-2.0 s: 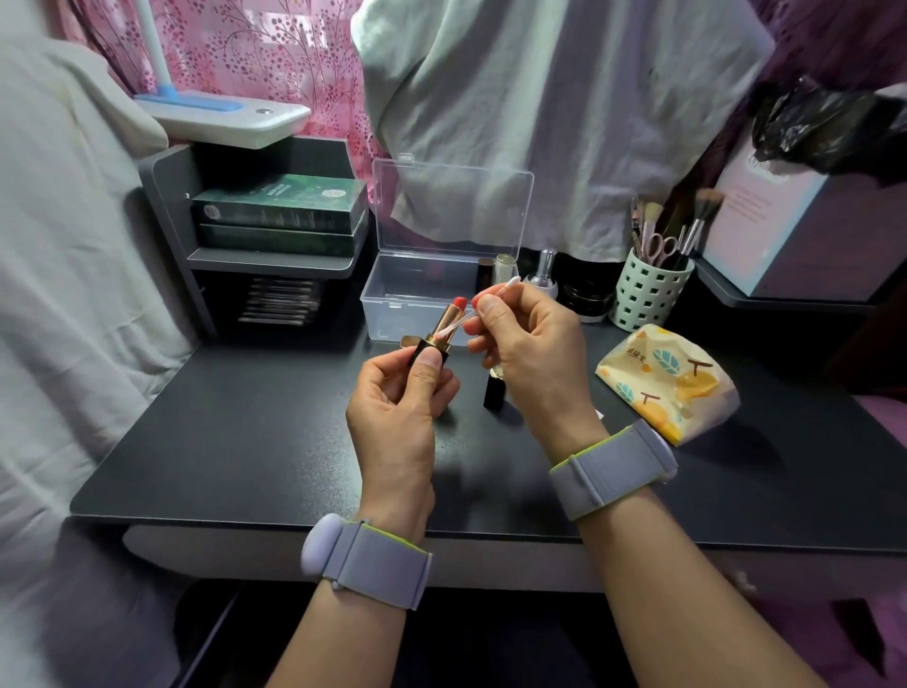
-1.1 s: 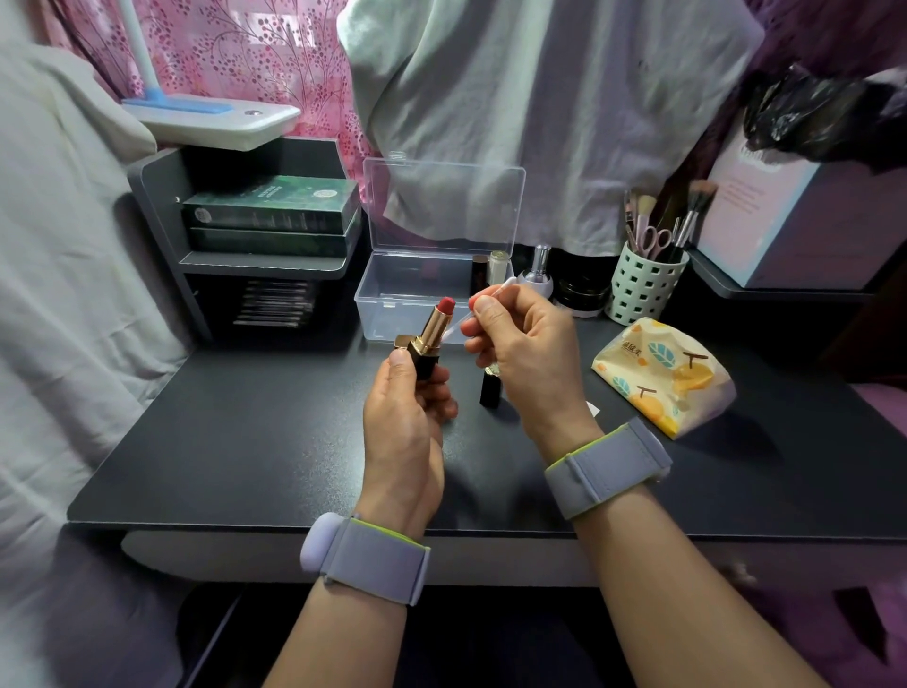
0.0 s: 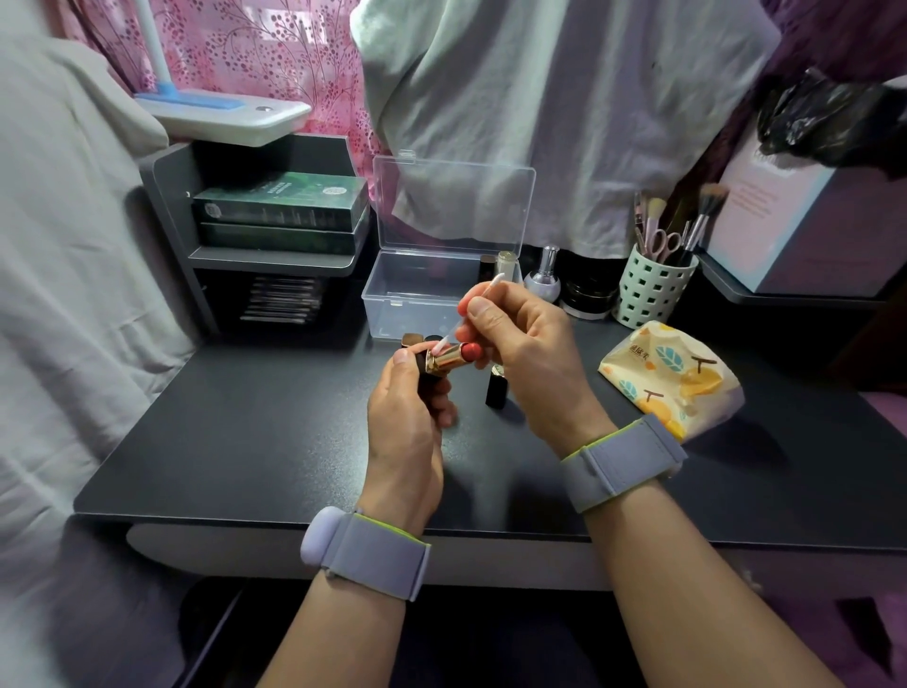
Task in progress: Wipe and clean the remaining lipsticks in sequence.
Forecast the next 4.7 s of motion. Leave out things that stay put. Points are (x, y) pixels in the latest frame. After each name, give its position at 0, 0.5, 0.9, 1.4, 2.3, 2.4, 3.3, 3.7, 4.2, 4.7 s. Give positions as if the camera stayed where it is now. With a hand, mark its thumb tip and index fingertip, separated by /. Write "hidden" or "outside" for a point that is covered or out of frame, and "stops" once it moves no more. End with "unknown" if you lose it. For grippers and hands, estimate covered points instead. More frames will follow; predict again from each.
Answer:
red lipstick with gold tube and black base: (437, 363) (442, 364) (441, 358) (438, 345) (439, 331) (440, 335) (458, 332) (443, 334) (438, 339) (449, 350)
cotton swab: (466, 315) (466, 316) (482, 316) (487, 324) (479, 315) (477, 314) (540, 319) (492, 427) (489, 450) (489, 450)
left hand: (405, 351)/(439, 347) (410, 349)/(444, 348) (411, 349)/(447, 349) (407, 341)/(447, 347) (408, 340)/(430, 342) (412, 340)/(430, 343) (430, 337)/(439, 341) (419, 340)/(419, 339) (419, 347)/(417, 342) (432, 355)/(430, 350)
right hand: (475, 303)/(464, 313) (474, 305)/(461, 314) (488, 307)/(478, 316) (492, 315)/(483, 325) (486, 305)/(477, 318) (484, 304)/(474, 318) (536, 297)/(540, 324) (470, 420)/(488, 425) (455, 354)/(467, 372) (460, 328)/(460, 335)

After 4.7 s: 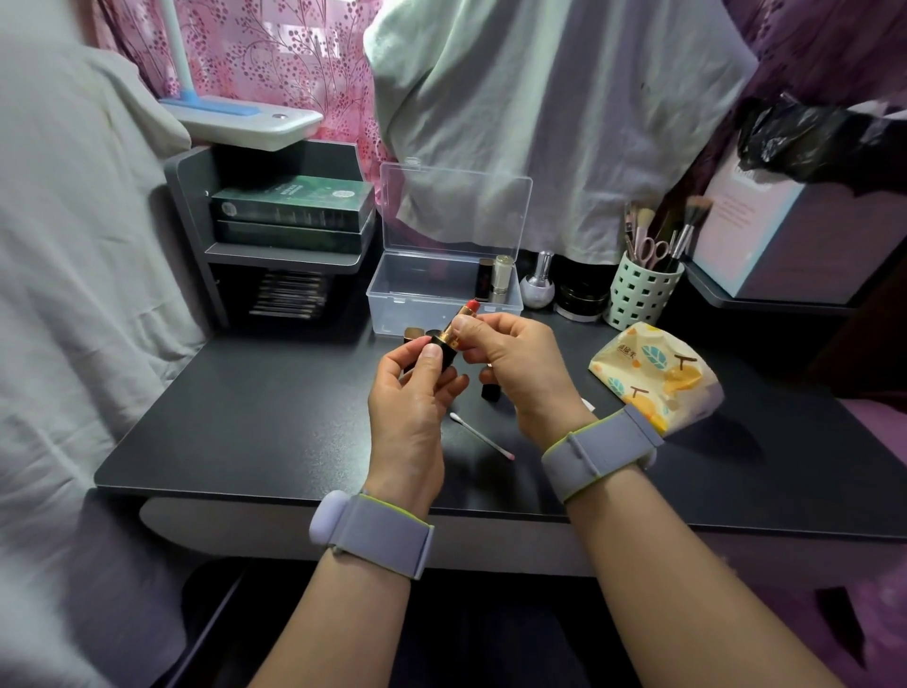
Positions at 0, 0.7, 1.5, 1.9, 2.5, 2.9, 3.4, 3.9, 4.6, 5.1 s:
red lipstick with gold tube and black base: (448, 342) (441, 346) (452, 334) (452, 331) (451, 332) (455, 340) (455, 340) (451, 343) (446, 336) (441, 267)
black lipstick cap with gold top: (490, 389) (490, 389) (490, 389) (490, 389) (488, 366) (498, 304) (476, 309) (468, 316) (463, 311) (462, 240)
left hand: (432, 347)/(431, 342) (462, 357)/(437, 337) (444, 343)/(451, 347) (445, 339)/(452, 345) (444, 339)/(453, 348) (446, 344)/(458, 350) (449, 341)/(459, 349) (449, 338)/(460, 346) (448, 329)/(460, 335) (443, 256)/(451, 272)
right hand: (459, 322)/(459, 329) (459, 321)/(458, 331) (491, 294)/(490, 312) (475, 354)/(500, 346) (484, 352)/(497, 348) (514, 285)/(510, 297) (489, 284)/(486, 290) (482, 291)/(480, 297) (478, 290)/(477, 295) (478, 229)/(475, 252)

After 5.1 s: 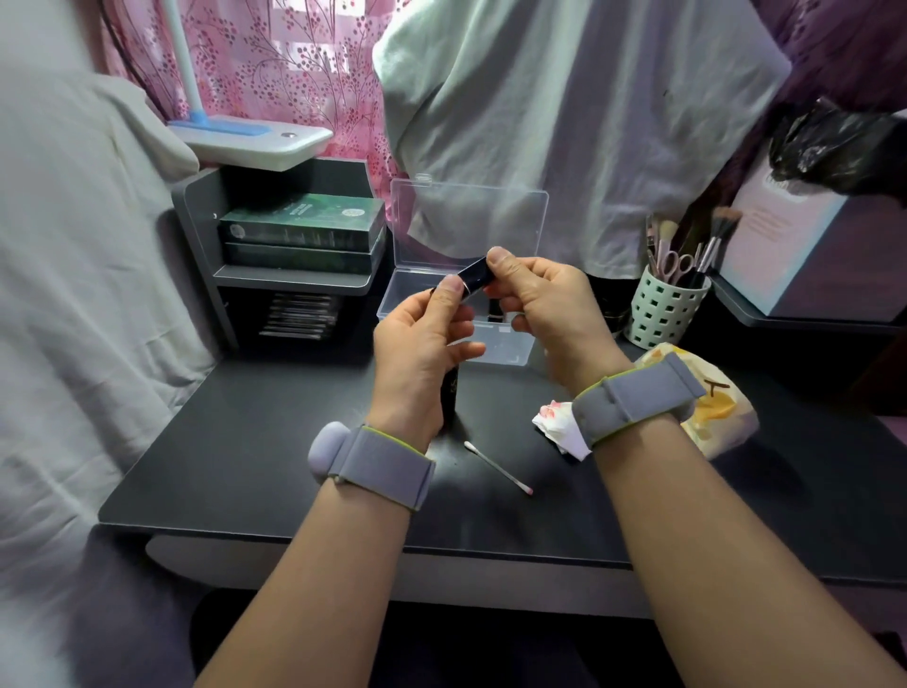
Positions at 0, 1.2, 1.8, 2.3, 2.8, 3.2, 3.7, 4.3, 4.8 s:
red lipstick with gold tube and black base: (453, 291) (469, 276) (479, 295) (483, 308) stops
black lipstick cap with gold top: (476, 275) (473, 252) (479, 273) (486, 284) stops
lipstick with pink tube and black base: (449, 404) (449, 404) (449, 404) (449, 404) (449, 404) (449, 404) (449, 404) (446, 396) (451, 365)
rounded black lipstick cap: (451, 377) (451, 377) (451, 377) (451, 377) (451, 377) (451, 377) (451, 377) (450, 359) (460, 331)
left hand: (456, 280)/(465, 298) (434, 243)/(441, 253) (449, 249)/(455, 255) (449, 257)/(455, 261) (447, 256)/(451, 263) (442, 259)/(448, 264) (415, 273)/(421, 278) (415, 285)/(422, 289) (432, 296)/(440, 302)
right hand: (492, 250)/(489, 273) (469, 253)/(480, 249) (471, 266)/(481, 261) (476, 278)/(485, 271) (474, 268)/(479, 262) (461, 279)/(462, 282) (428, 337)/(443, 329) (438, 363)/(461, 357) (456, 319)/(473, 320)

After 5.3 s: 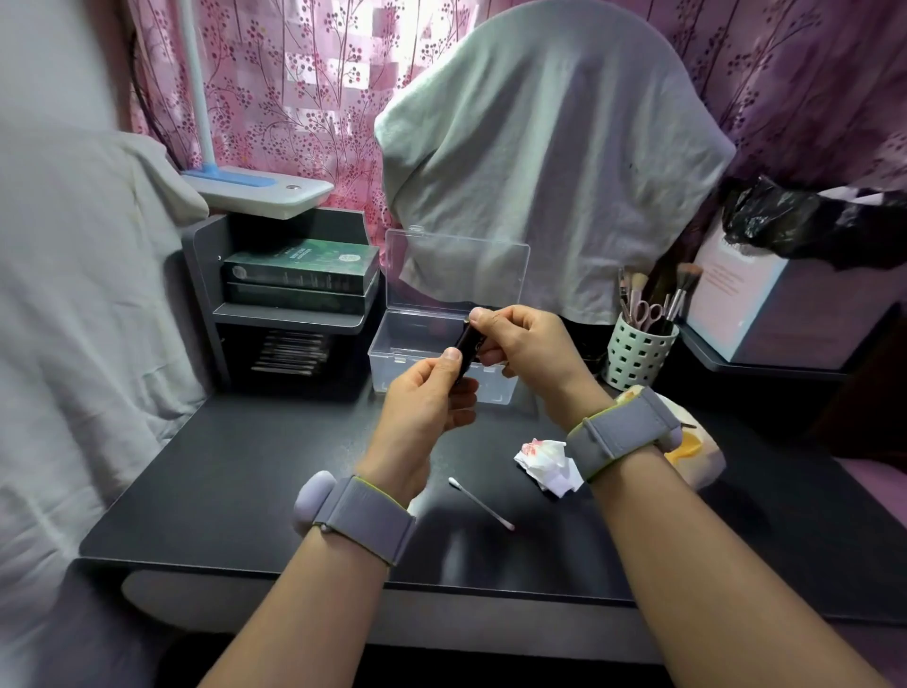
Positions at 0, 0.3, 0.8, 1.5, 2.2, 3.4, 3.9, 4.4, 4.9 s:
lipstick with pink tube and black base: (461, 363) (463, 363) (459, 375) (463, 407) (443, 403) (456, 409) (460, 408) (469, 407) (472, 405)
rounded black lipstick cap: (472, 333) (475, 341) (472, 354) (520, 366) (482, 437) (487, 450) stops
left hand: (452, 351)/(469, 366) (463, 360)/(467, 365) (456, 370)/(461, 384) (452, 409)/(453, 423) (427, 394)/(450, 418) (449, 406)/(464, 418) (450, 400)/(460, 413) (465, 412)/(472, 424) (474, 412)/(473, 417)
right hand: (472, 312)/(478, 333) (478, 317)/(481, 338) (476, 326)/(481, 356) (531, 339)/(518, 372) (472, 427)/(487, 431) (461, 378)/(460, 396) (465, 379)/(463, 394) (475, 388)/(474, 400) (537, 404)/(530, 400)

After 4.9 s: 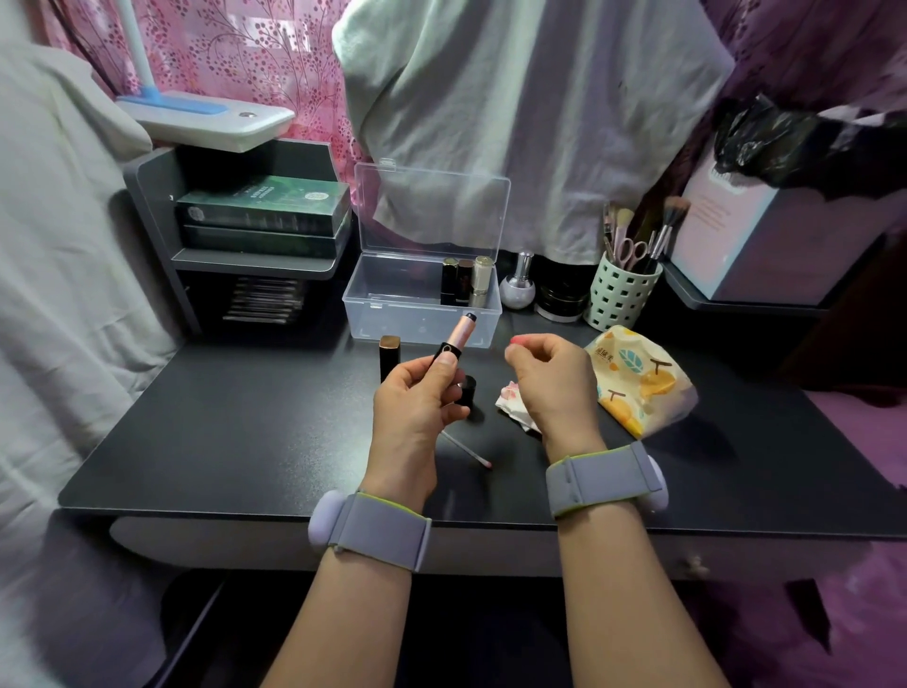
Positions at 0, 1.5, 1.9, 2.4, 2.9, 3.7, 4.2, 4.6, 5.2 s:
stained white tissue: (516, 406) (472, 334) (470, 327) (467, 335) (476, 333) (460, 334) (461, 336) (470, 339) (465, 331)
left hand: (450, 355)/(449, 361) (461, 350)/(436, 345) (463, 360)/(440, 351) (456, 357)/(435, 352) (459, 355)/(439, 351) (456, 368)/(450, 357) (459, 369)/(448, 356) (458, 370)/(450, 357) (457, 358)/(439, 352)
right hand: (514, 347)/(508, 342) (466, 337)/(467, 331) (471, 332)/(464, 323) (465, 339)/(460, 330) (472, 336)/(471, 332) (467, 328)/(452, 328) (468, 330)/(452, 330) (483, 331)/(469, 326) (474, 329)/(465, 318)

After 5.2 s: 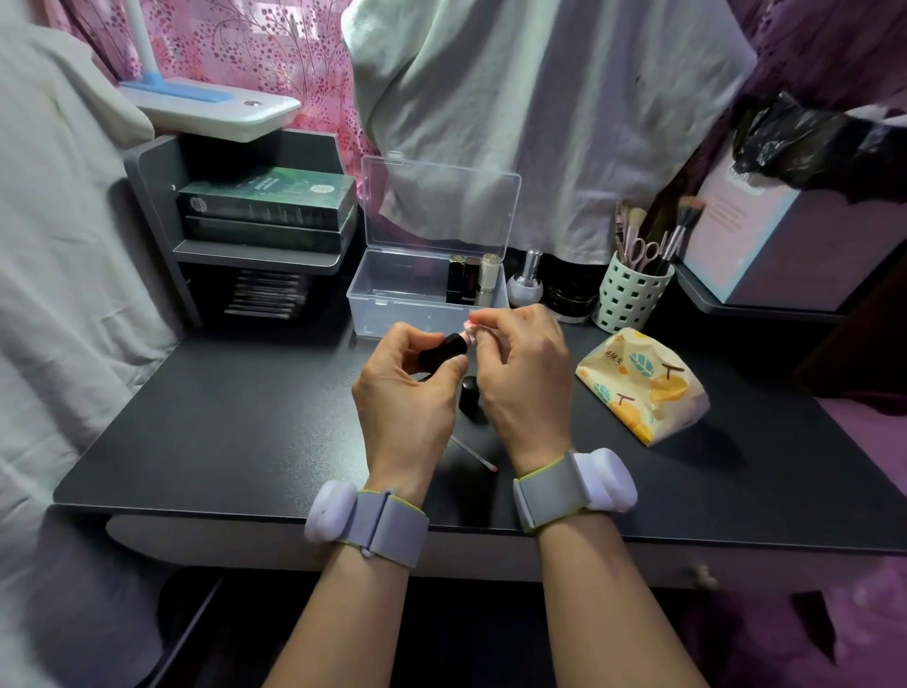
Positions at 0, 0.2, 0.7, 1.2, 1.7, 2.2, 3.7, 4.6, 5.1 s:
lipstick with pink tube and black base: (449, 348) (449, 348) (450, 335) (461, 330) (460, 335) (459, 337) (449, 333) (434, 321) (434, 326)
stained white tissue: (473, 332) (474, 332) (478, 325) (481, 320) (481, 318) (483, 323) (481, 311) (508, 326) (506, 332)
left hand: (465, 359)/(446, 353) (464, 357)/(445, 353) (458, 346)/(441, 349) (449, 333)/(453, 346) (445, 326)/(469, 340) (445, 328)/(478, 346) (433, 324)/(453, 339) (441, 336)/(424, 330) (436, 341)/(424, 328)
right hand: (482, 329)/(473, 318) (483, 330)/(474, 319) (485, 329)/(480, 316) (486, 330)/(483, 320) (487, 328)/(486, 319) (488, 333)/(485, 326) (482, 318)/(487, 315) (510, 309)/(517, 311) (506, 315)/(514, 318)

